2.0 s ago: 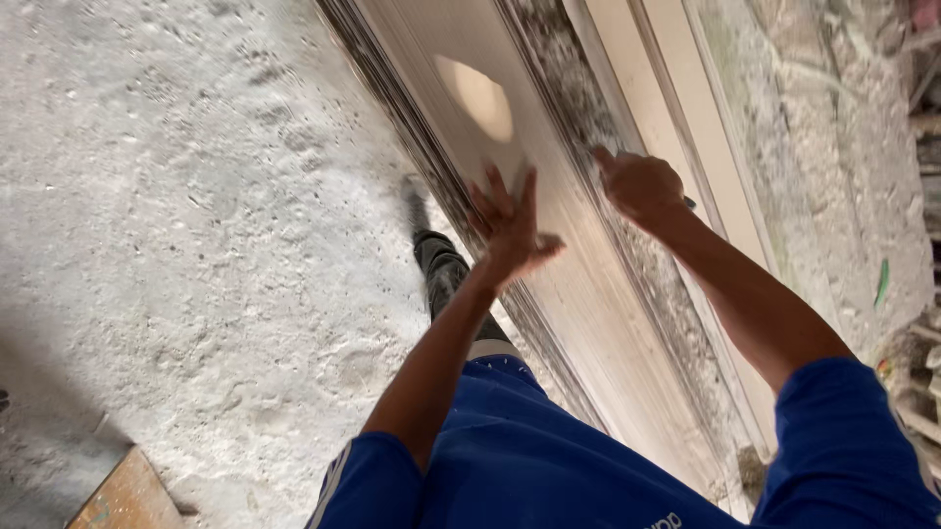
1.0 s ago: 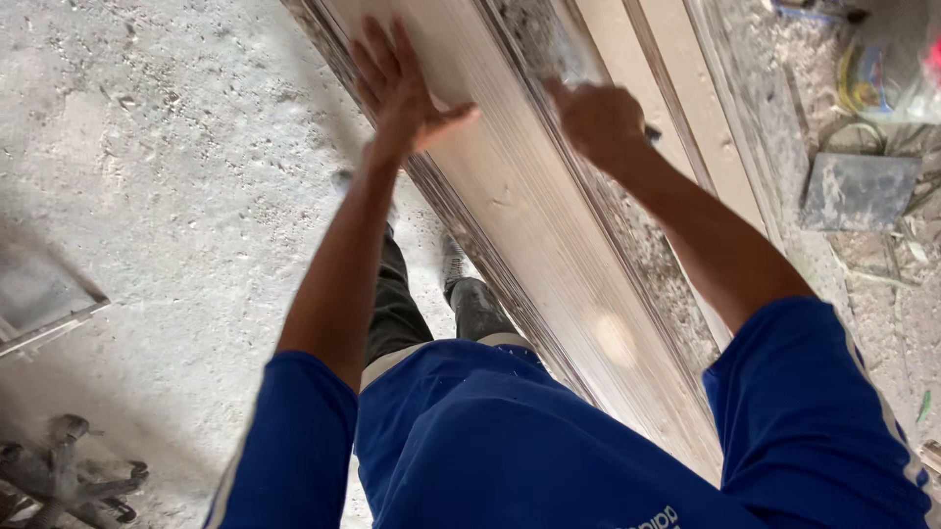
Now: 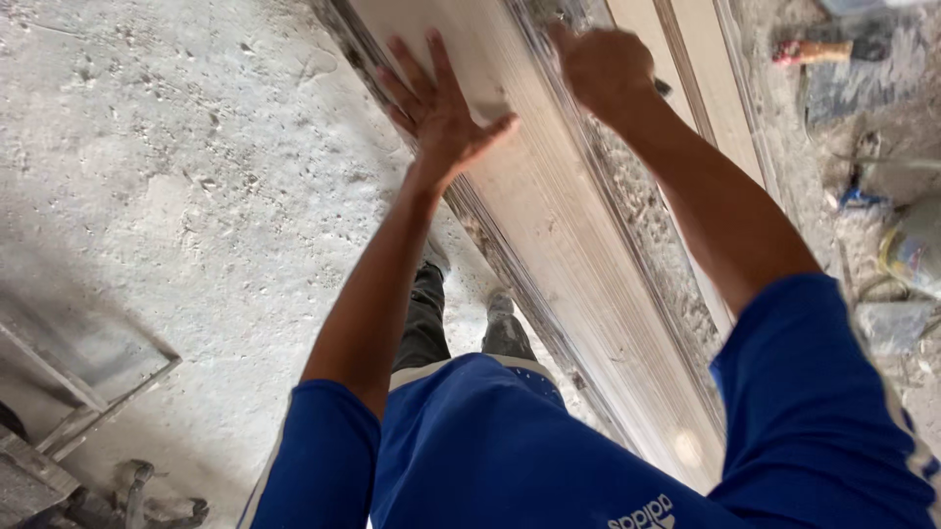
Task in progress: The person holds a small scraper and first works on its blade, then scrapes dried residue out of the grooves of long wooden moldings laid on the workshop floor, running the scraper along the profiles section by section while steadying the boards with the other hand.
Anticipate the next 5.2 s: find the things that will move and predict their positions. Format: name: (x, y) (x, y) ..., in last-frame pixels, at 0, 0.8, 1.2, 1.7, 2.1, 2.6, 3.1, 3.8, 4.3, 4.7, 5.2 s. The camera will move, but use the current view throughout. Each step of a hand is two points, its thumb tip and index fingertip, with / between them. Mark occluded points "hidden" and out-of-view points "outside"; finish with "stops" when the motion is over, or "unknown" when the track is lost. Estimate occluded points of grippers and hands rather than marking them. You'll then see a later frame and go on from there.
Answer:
small metal scraper with black and yellow handle: (576, 38) outside outside outside (571, 74) (565, 63) outside outside outside (553, 49) outside
left hand: (514, 126)/(428, 43) (521, 163)/(448, 66) (525, 187)/(467, 91) (492, 221)/(485, 132) outside (400, 17)/outside (410, 12)/outside (417, 10)/outside (414, 3)/outside (417, 12)/outside (417, 7)/outside
right hand: (578, 52)/(564, 28) outside outside outside (563, 108)/(580, 71) (553, 81)/(570, 45) outside outside outside (545, 67)/(560, 54) outside

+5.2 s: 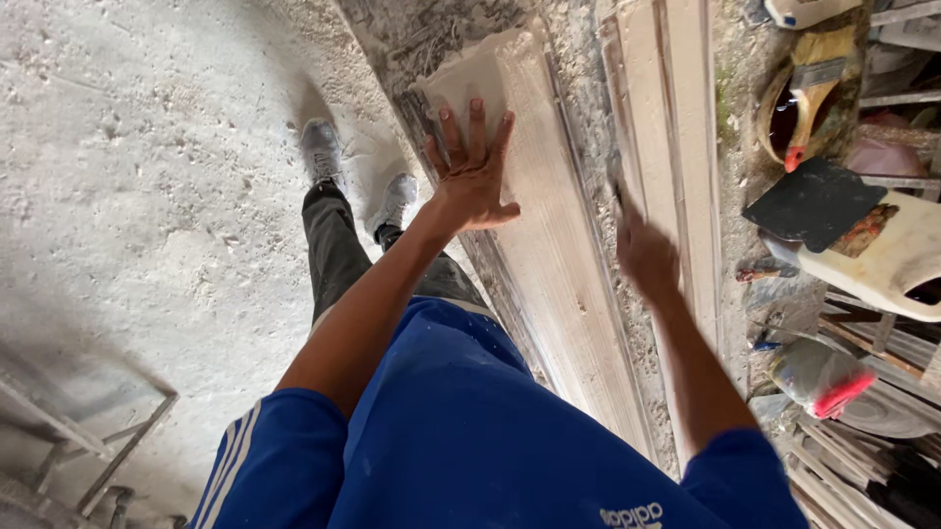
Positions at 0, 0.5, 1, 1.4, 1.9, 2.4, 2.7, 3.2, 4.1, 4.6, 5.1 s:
small metal scraper with black and yellow handle: (619, 194) (635, 182) (622, 233) (650, 324) (654, 347) (670, 421) (677, 468) (676, 470) outside outside outside
left hand: (517, 215)/(506, 115) (516, 214)/(510, 116) (504, 184)/(484, 96) (517, 271)/(499, 212) (576, 398)/(577, 353) (601, 428)/(598, 400) (613, 470)/(610, 442) (628, 499)/(628, 479) outside/(636, 520) outside/(645, 512) (632, 513)/(632, 494)
right hand: (624, 218)/(629, 191) (652, 201)/(647, 201) (634, 259)/(634, 246) (653, 342)/(654, 322) (660, 367)/(659, 352) (672, 438)/(676, 424) (676, 481)/(680, 471) (679, 486)/(683, 468) outside/(695, 528) outside outside

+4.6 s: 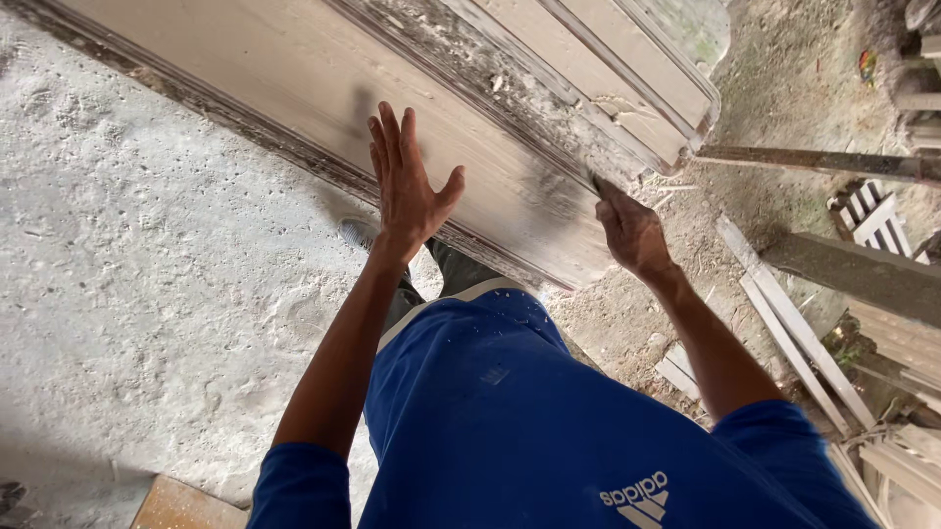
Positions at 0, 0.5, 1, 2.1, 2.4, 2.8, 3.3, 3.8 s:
small metal scraper with black and yellow handle: (601, 190) (611, 175) (577, 150) (599, 146) (601, 174) (644, 170) (582, 182) (654, 194)
left hand: (463, 167)/(405, 108) (464, 172)/(408, 115) (462, 182)/(410, 121) (455, 193)/(404, 122) (456, 195)/(404, 121) (461, 182)/(425, 129) (583, 123)/(563, 141) (600, 132)/(588, 166)
right hand: (601, 202)/(596, 179) (629, 180)/(608, 177) (576, 169)/(586, 145) (592, 170)/(599, 149) (591, 196)/(595, 176) (658, 171)/(646, 170) (594, 193)/(592, 176) (656, 210)/(658, 198)

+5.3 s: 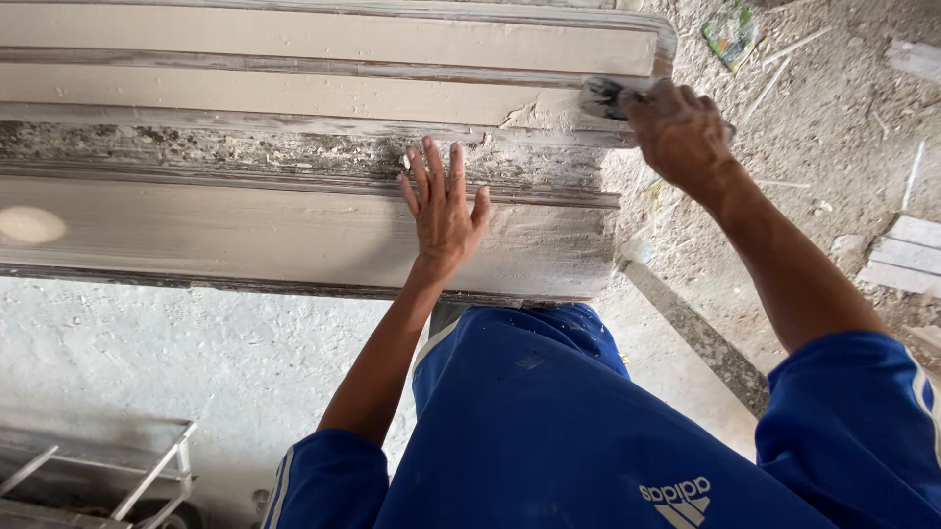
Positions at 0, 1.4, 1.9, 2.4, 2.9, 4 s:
small metal scraper with black and yellow handle: (625, 101) (517, 138) (530, 164) (587, 149) (582, 126) (679, 128)
left hand: (484, 190)/(453, 147) (482, 193)/(451, 153) (473, 194)/(440, 156) (471, 195)/(436, 158) (472, 197)/(439, 159) (468, 209)/(437, 170)
right hand: (631, 117)/(624, 106) (521, 173)/(531, 149) (529, 181)/(535, 163) (578, 163)/(587, 150) (584, 163)/(585, 143) (674, 146)/(678, 139)

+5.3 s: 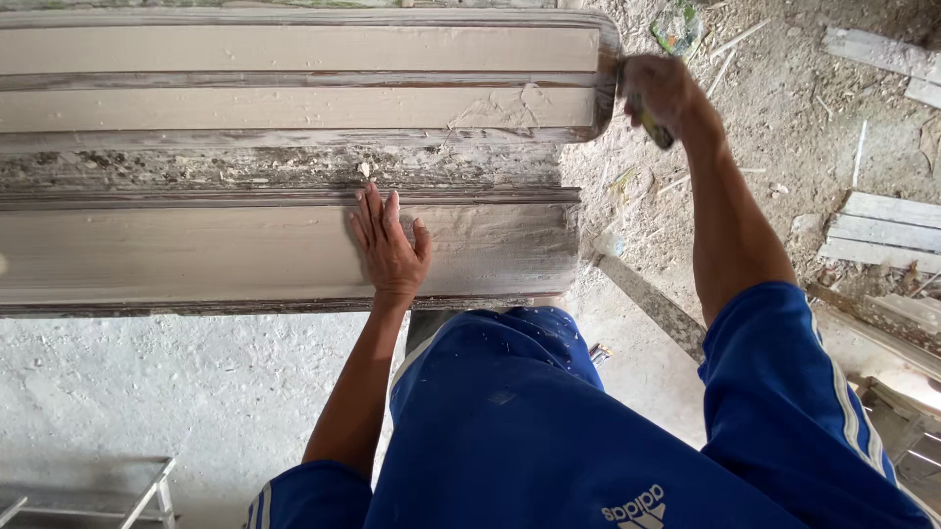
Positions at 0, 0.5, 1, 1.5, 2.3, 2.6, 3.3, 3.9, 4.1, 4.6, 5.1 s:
small metal scraper with black and yellow handle: (638, 97) (678, 95) (567, 195) (566, 200) hidden hidden outside outside outside outside outside
left hand: (418, 220)/(391, 192) (418, 216)/(389, 189) (426, 194)/(383, 164) (501, 195)/(481, 183) (396, 208)/(347, 190) (394, 212)/(345, 196) (382, 225)/(326, 203) (125, 275)/(35, 266) (54, 293)/outside outside outside
right hand: (630, 86)/(630, 90) (655, 124)/(645, 122) (564, 201)/(557, 187) (560, 204)/(557, 189) outside unknown

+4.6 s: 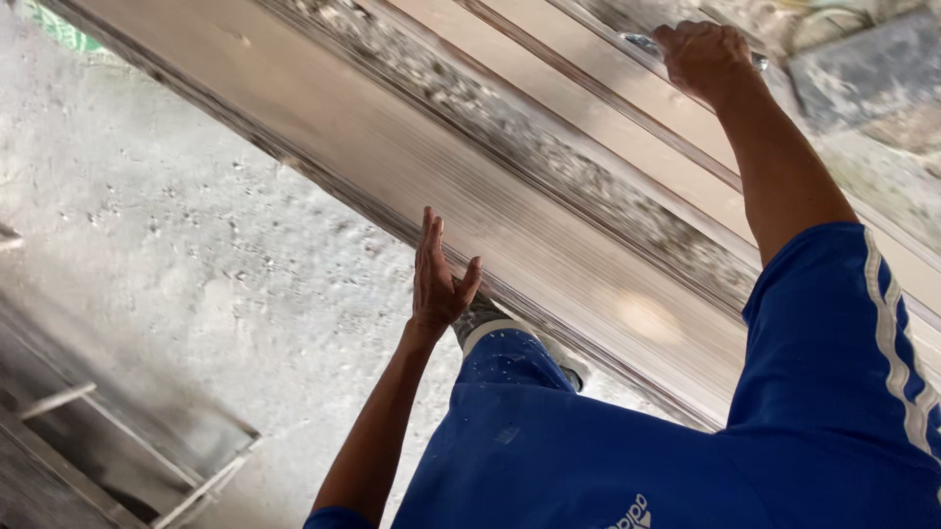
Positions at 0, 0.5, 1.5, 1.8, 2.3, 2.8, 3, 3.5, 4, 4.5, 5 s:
small metal scraper with black and yellow handle: (662, 47) outside outside outside (594, 48) outside outside outside outside outside outside
left hand: (479, 261)/(434, 217) (305, 103)/(248, 49) (221, 20)/outside (221, 37)/outside (182, 6)/outside (196, 9)/outside (218, 22)/outside (233, 13)/outside outside outside outside
right hand: (665, 48)/(659, 40) outside unknown

